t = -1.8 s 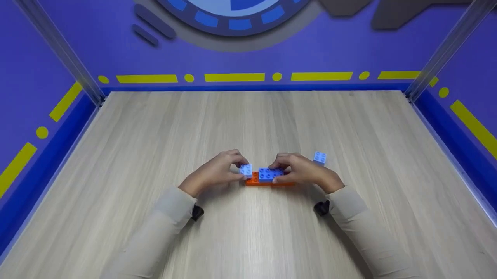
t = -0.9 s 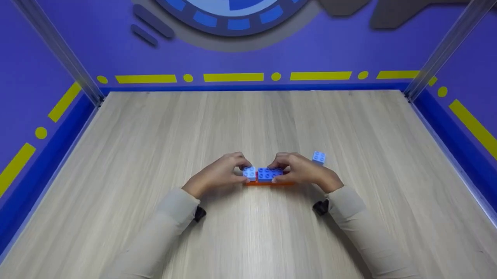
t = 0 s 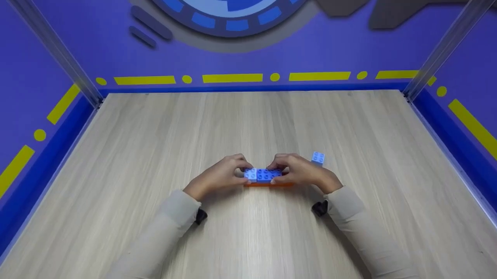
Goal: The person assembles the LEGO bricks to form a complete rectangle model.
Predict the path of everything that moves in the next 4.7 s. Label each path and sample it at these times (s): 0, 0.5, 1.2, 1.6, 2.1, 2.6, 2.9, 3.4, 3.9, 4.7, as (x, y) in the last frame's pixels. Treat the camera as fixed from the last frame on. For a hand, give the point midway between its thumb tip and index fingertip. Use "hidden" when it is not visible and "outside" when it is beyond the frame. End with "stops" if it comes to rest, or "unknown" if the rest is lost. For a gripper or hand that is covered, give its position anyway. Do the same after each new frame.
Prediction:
right hand: (273, 180) (272, 179) (273, 180) (272, 180) (273, 180) (272, 180) (273, 180) (272, 179) (273, 178) (285, 168)

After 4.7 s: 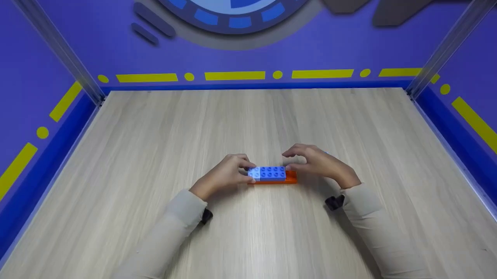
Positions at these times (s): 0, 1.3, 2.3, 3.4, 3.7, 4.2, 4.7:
small light blue square brick: (322, 156) (322, 156) (320, 155) (312, 157) (309, 158) (304, 159) (300, 160)
right hand: (288, 165) (313, 157) (322, 159) (314, 161) (311, 161) (306, 162) (302, 164)

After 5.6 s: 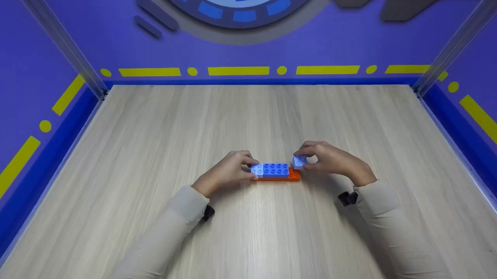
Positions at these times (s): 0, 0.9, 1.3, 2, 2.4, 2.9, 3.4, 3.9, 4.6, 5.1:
small light blue square brick: (299, 162) (295, 168) (295, 168) (294, 169) (293, 169) (293, 170) (293, 170) (293, 170) (294, 170) (293, 165)
right hand: (301, 166) (297, 171) (297, 172) (296, 172) (295, 172) (295, 172) (295, 174) (295, 173) (295, 176) (294, 170)

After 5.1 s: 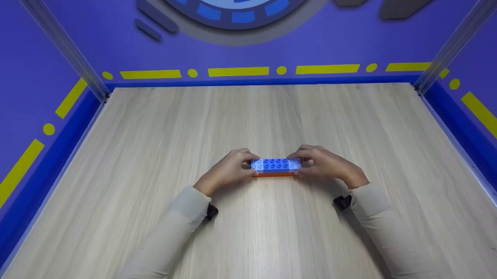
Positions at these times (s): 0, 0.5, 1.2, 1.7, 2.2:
small light blue square brick: (257, 165) (255, 157) (254, 146) (254, 141) (254, 139)
small light blue square brick: (294, 164) (292, 157) (290, 146) (288, 140) (288, 137)
blue 2x4 brick: (276, 165) (274, 157) (272, 146) (271, 141) (271, 138)
long orange brick: (276, 174) (274, 168) (272, 155) (271, 149) (271, 145)
left hand: (262, 168) (259, 159) (255, 150) (254, 146) (254, 144)
right hand: (294, 170) (294, 161) (293, 148) (291, 143) (292, 138)

